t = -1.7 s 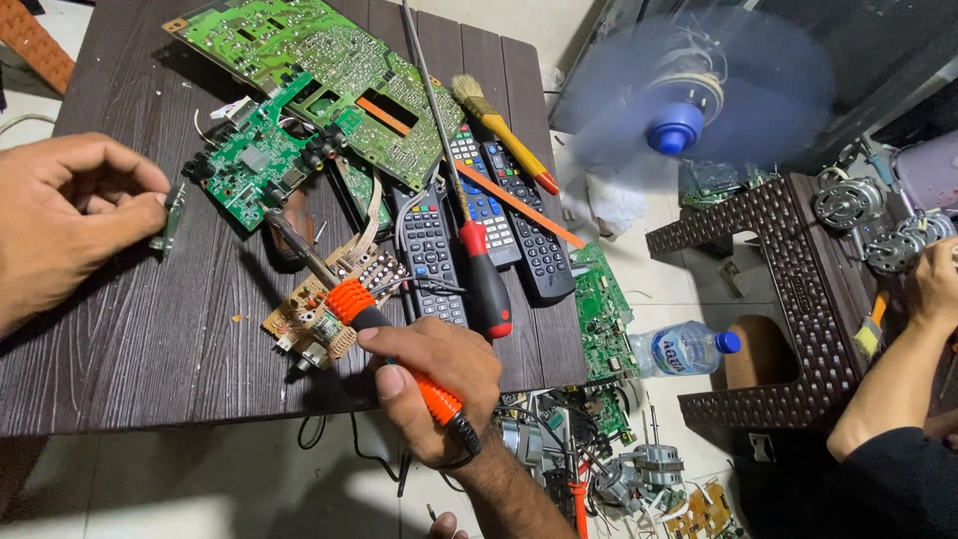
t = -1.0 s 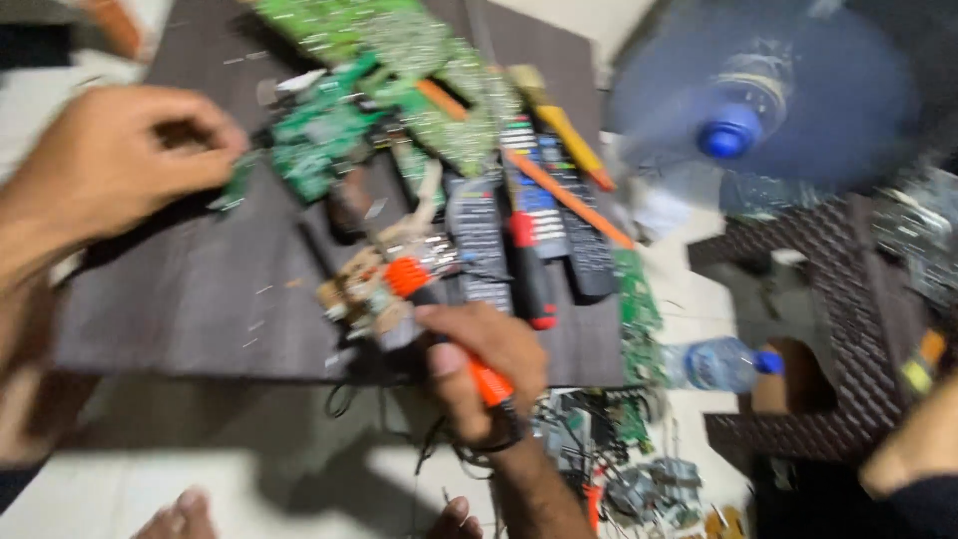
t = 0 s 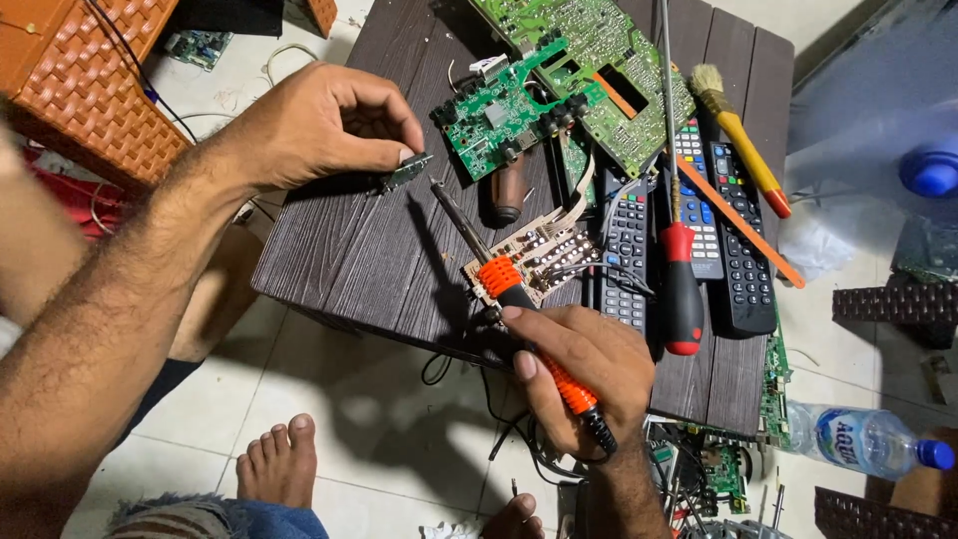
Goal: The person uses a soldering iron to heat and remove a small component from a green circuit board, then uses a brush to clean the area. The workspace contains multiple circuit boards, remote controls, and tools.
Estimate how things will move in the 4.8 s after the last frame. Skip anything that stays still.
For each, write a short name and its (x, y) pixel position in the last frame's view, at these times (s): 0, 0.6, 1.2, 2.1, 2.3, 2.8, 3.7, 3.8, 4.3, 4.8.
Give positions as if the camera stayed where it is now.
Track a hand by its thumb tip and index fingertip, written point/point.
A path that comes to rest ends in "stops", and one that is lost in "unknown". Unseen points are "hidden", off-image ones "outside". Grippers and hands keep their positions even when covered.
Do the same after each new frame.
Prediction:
orange and black soldering iron: (501, 279) (493, 269) (492, 269) (504, 270) (504, 271) (506, 273) (543, 282) (542, 283) (534, 286) (525, 284)
small green circuit board: (406, 172) (406, 169) (407, 170) (408, 170) (412, 168) (418, 171) (386, 106) (397, 117) (413, 121) (416, 127)
left hand: (411, 158)/(418, 152) (412, 157)/(420, 152) (414, 157)/(421, 154) (412, 153)/(419, 151) (420, 155)/(422, 150) (428, 161)/(432, 155) (398, 109)/(380, 114) (403, 122)/(389, 124) (421, 136)/(424, 128) (414, 135)/(434, 131)
right hand: (523, 351)/(512, 317) (514, 341)/(503, 308) (515, 340)/(501, 305) (528, 340)/(515, 313) (528, 342)/(518, 312) (528, 342)/(519, 313) (570, 373)/(563, 326) (571, 376)/(562, 329) (560, 379)/(550, 334) (550, 374)/(539, 332)

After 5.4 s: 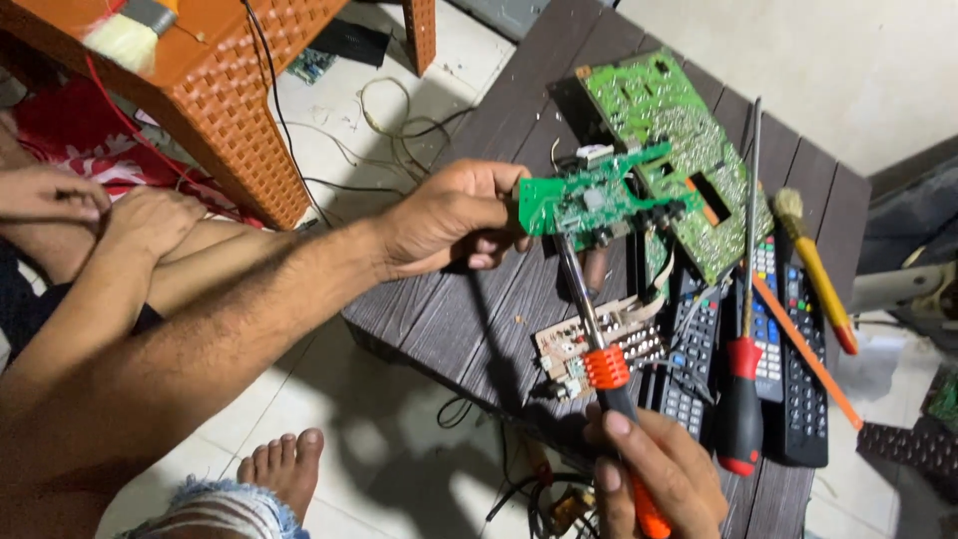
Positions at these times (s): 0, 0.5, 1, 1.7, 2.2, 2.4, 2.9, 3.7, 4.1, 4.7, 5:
orange and black soldering iron: (606, 368) (602, 374) (595, 369) (587, 365) (586, 357) (584, 355) (589, 352) (623, 331) (633, 332) (620, 343) (610, 350)
small green circuit board: (540, 207) (529, 203) (528, 196) (527, 191) (528, 191) (529, 190) (535, 181) (524, 220) (533, 224) (553, 241) (554, 212)
left hand: (525, 221)/(521, 218) (524, 204)/(514, 214) (520, 200)/(525, 210) (521, 198)/(537, 202) (526, 198)/(535, 204) (527, 202)/(535, 204) (535, 201)/(528, 200) (504, 239)/(504, 234) (513, 246)/(513, 236) (527, 255)/(524, 250) (529, 225)/(536, 213)
right hand: (611, 457)/(611, 415) (604, 428)/(587, 418) (602, 451)/(600, 407) (596, 447)/(593, 409) (582, 434)/(583, 402) (588, 426)/(581, 399) (593, 428)/(587, 398) (612, 418)/(622, 379) (621, 415)/(628, 377) (618, 428)/(621, 387) (612, 433)/(616, 394)

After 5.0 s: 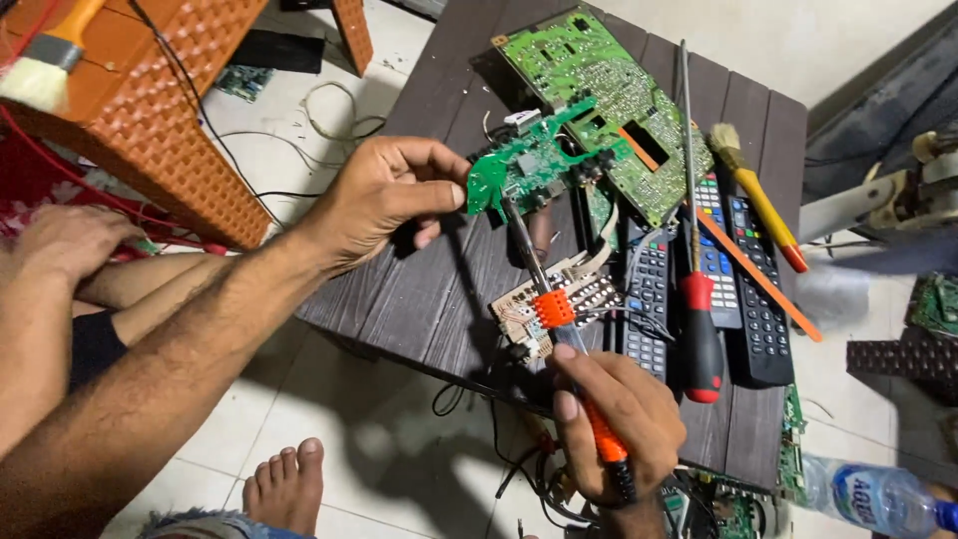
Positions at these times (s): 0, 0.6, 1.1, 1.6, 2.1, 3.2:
orange and black soldering iron: (554, 310) (540, 316) stops
small green circuit board: (485, 184) (488, 166) (489, 172) (480, 165) (476, 166) (466, 177)
left hand: (462, 201)/(468, 189) (465, 190)/(471, 176) (469, 198)/(469, 184) (469, 197)/(459, 184) (471, 199)/(455, 187) (464, 207)/(444, 192)
right hand: (567, 390)/(565, 352) (551, 398)/(548, 357) (550, 396)/(547, 358) (547, 397)/(545, 359) (543, 396)/(539, 360) (550, 390)/(540, 359)

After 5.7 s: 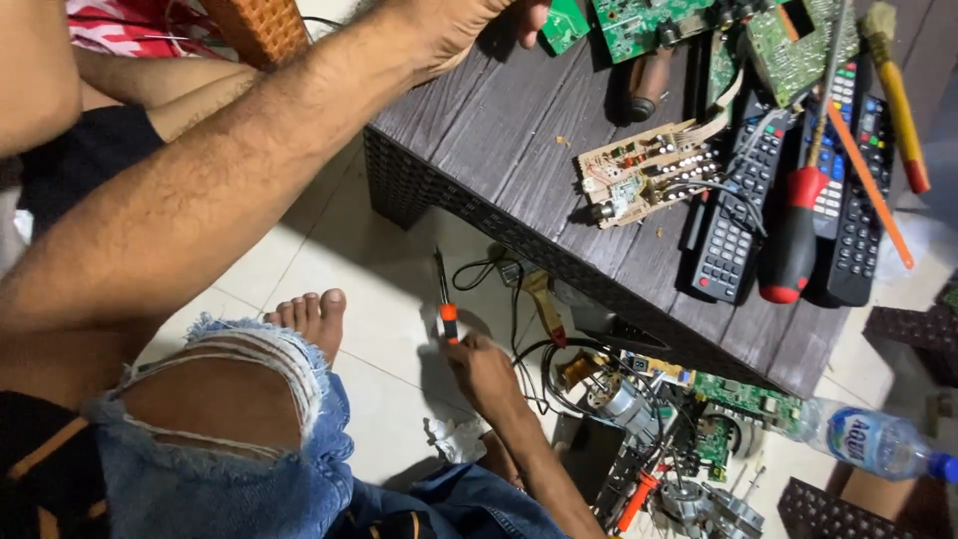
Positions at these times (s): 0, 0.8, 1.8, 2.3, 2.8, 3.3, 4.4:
orange and black soldering iron: (448, 313) (444, 285) (447, 278) (447, 274) (426, 269) (426, 268) (474, 231)
right hand: (454, 357)/(441, 352) (449, 336)/(427, 320) (445, 325)/(432, 311) (439, 308)/(451, 327) (440, 316)/(426, 317) (430, 318)/(421, 301) outside

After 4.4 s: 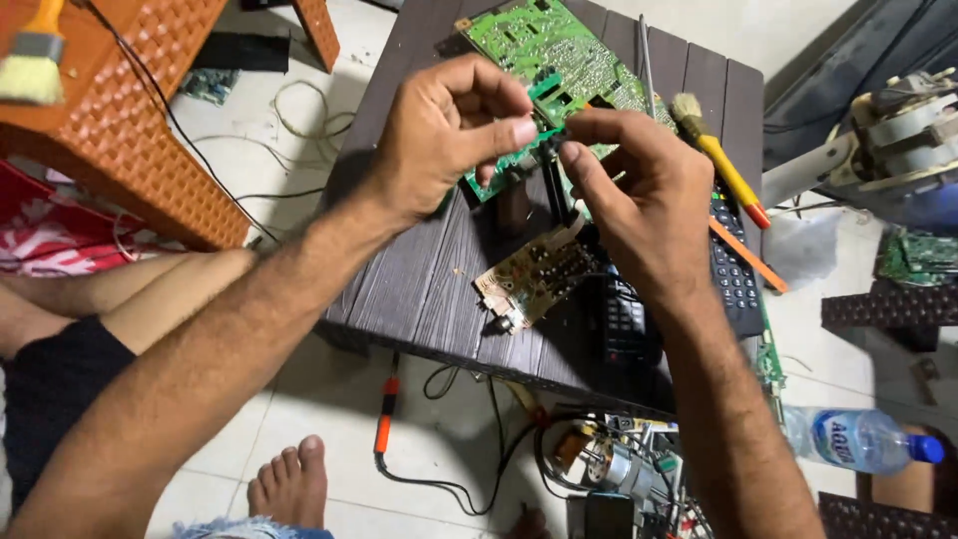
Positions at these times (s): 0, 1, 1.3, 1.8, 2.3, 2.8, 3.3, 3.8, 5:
tiny electronic component: (546, 132) (537, 139) (540, 145) (531, 163) (530, 164) (527, 166) (530, 157) stops
left hand: (532, 129)/(520, 113) (534, 139)/(524, 140) (535, 144)/(531, 141) (536, 146)/(525, 146) (534, 151)/(526, 151) (534, 149)/(520, 153) (530, 138)/(520, 145) (534, 141)/(520, 165) (537, 153)/(523, 179)
right hand: (569, 147)/(568, 128) (547, 135)/(540, 151) (542, 146)/(545, 148) (541, 147)/(551, 166) (537, 150)/(548, 159) (536, 143)/(545, 152) (553, 146)/(553, 140) (549, 157)/(547, 164) (542, 157)/(552, 172)

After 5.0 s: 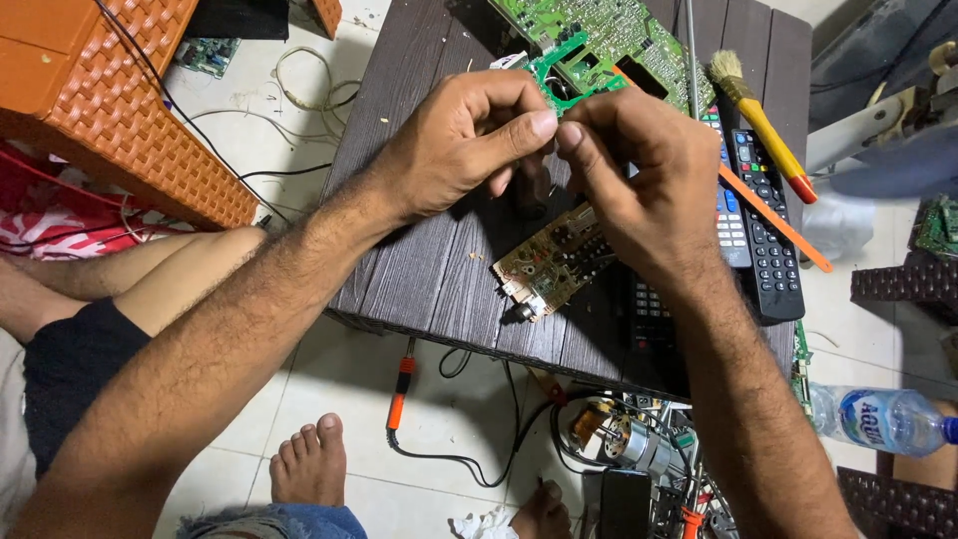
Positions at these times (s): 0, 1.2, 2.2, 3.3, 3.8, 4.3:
tiny electronic component: (555, 132) (552, 145) hidden (543, 146) (541, 148) (555, 134)
left hand: (558, 121)/(541, 152) (554, 130)/(534, 155) (532, 89)/(524, 114) (548, 119)/(532, 152) (546, 122)/(515, 152) (554, 118)/(539, 140)
right hand: (563, 126)/(573, 143) (569, 144)/(566, 150) (577, 117)/(572, 120) (558, 140)/(553, 140) (558, 144)/(554, 138) (559, 131)/(561, 150)

